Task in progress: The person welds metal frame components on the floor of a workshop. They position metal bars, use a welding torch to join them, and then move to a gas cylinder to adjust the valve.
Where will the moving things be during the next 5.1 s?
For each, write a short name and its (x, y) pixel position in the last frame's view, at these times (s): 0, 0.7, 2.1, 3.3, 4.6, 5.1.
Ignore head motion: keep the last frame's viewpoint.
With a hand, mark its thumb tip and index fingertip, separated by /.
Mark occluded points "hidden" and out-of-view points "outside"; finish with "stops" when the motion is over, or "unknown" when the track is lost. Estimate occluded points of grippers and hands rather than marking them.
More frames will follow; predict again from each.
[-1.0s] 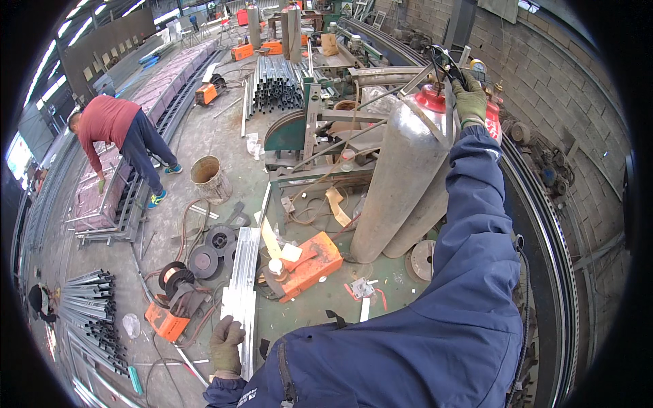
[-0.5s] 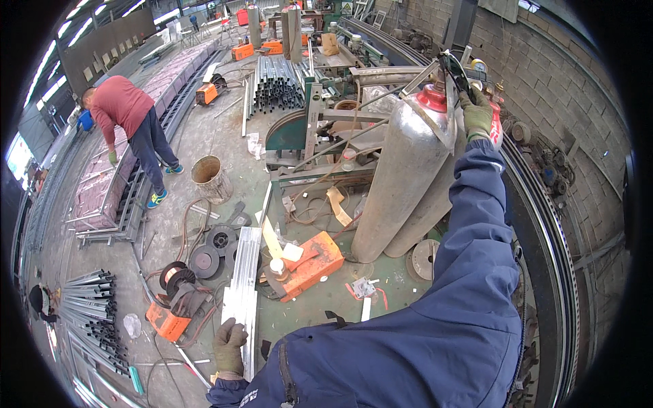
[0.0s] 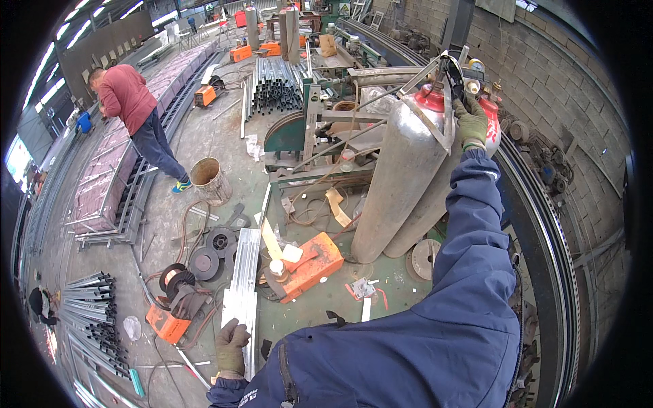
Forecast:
black pliers: (454, 79) (457, 68) (491, 55) (475, 50) (467, 57) (473, 56)
left hand: (241, 327)/(237, 322) (244, 327)/(239, 321) (246, 324)/(242, 319) (250, 315)/(246, 310) (257, 310)/(253, 305) (257, 312)/(254, 307)
right hand: (454, 99)/(461, 94) (467, 90)/(477, 81) (490, 66)/(497, 72) (475, 55)/(484, 60) (472, 63)/(481, 65) (470, 58)/(484, 60)

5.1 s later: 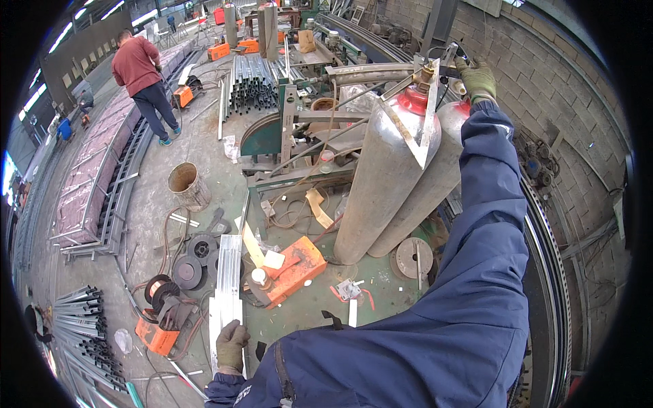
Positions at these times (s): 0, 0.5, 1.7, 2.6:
left hand: (242, 327)/(238, 321) (240, 328)/(236, 322) (244, 361)/(239, 357) outside
right hand: (458, 57)/(472, 58) (451, 52)/(458, 52) (276, 190)/(270, 179) outside

